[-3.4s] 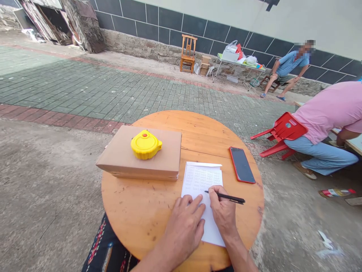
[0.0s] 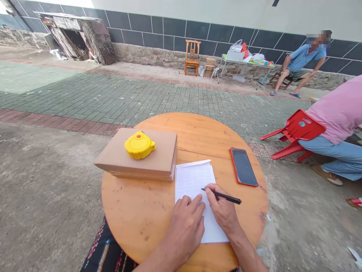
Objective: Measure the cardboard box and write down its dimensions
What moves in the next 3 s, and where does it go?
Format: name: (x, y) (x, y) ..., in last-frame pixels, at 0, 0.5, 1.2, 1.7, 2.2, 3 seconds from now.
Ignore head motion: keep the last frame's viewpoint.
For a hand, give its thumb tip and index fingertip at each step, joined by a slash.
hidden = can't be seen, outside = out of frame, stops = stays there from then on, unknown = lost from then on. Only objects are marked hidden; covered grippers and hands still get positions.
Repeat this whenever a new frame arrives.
black pen: (221, 195) (221, 195) (225, 199) (233, 203) stops
brown cardboard box: (139, 155) (139, 155) (139, 155) (139, 155) (139, 155) (147, 157)
white paper notepad: (198, 199) (199, 199) (200, 201) (208, 201) (209, 203) (209, 203)
left hand: (198, 216)/(206, 209) (198, 216)/(205, 209) (184, 215)/(192, 204) (189, 217)/(191, 199) (192, 217)/(194, 199) (92, 154)/(93, 144)
right hand: (208, 188)/(205, 192) (207, 189)/(204, 192) (223, 192)/(215, 181) (243, 197)/(232, 186) (243, 196)/(234, 188) (156, 167)/(171, 145)

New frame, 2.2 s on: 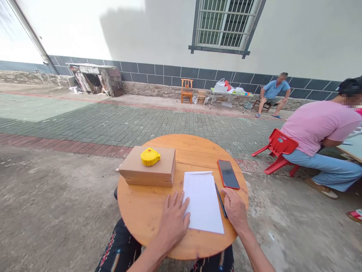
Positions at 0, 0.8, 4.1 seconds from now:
brown cardboard box: (148, 166) (153, 167) (155, 189)
left hand: (189, 213)/(190, 200) (121, 163)/(119, 157) (128, 167)/(124, 171)
right hand: (228, 195)/(222, 191) (163, 169)/(172, 156) unknown

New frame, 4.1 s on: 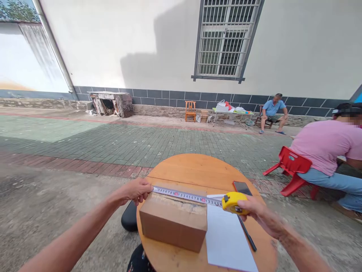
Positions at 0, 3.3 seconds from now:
brown cardboard box: (174, 215) (179, 201)
left hand: (152, 191)/(147, 194) (189, 177)/(190, 182)

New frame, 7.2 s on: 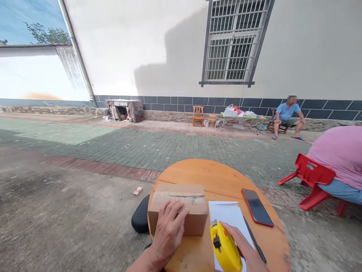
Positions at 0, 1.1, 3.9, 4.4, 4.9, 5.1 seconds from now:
black pen: (254, 239) hidden outside outside outside outside
yellow tape measure: hidden (214, 213) (180, 187) stops
brown cardboard box: (178, 209) (181, 202) (174, 197) stops
white paper notepad: (230, 225) (230, 225) (230, 236) (227, 240) (234, 247) (230, 249)
left hand: (179, 218)/(189, 212) (172, 199)/(178, 196) (259, 271)/(253, 243) (240, 221)/(240, 206) (232, 266)/(242, 264) outside/(249, 268)

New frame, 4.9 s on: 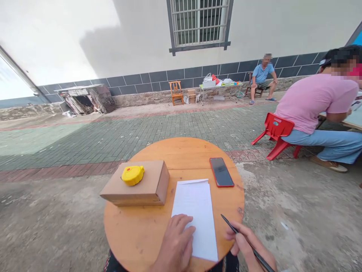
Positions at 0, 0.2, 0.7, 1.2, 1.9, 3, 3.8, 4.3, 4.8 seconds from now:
black pen: (247, 243) (231, 229) (217, 210) (210, 207) stops
left hand: (186, 236)/(196, 232) (194, 239)/(202, 233) (199, 242)/(202, 225) (201, 242)/(202, 221) (200, 242)/(202, 220) (199, 240)/(201, 222) stops
right hand: (236, 233)/(231, 226) (213, 215)/(213, 215) (202, 201)/(203, 207) (199, 200)/(199, 207) stops

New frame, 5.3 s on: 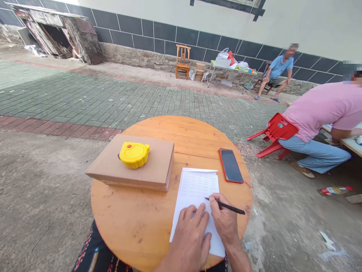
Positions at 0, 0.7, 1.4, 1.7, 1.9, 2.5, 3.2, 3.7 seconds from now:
black pen: (225, 206) (228, 206) (227, 205) (231, 206) (230, 205) (228, 205) (237, 206) (233, 201)
right hand: (213, 196)/(210, 203) (215, 196)/(212, 201) (215, 197)/(212, 203) (217, 196)/(214, 200) (216, 196)/(213, 200) (216, 196)/(213, 200) (222, 194)/(220, 197) (226, 191)/(222, 185)

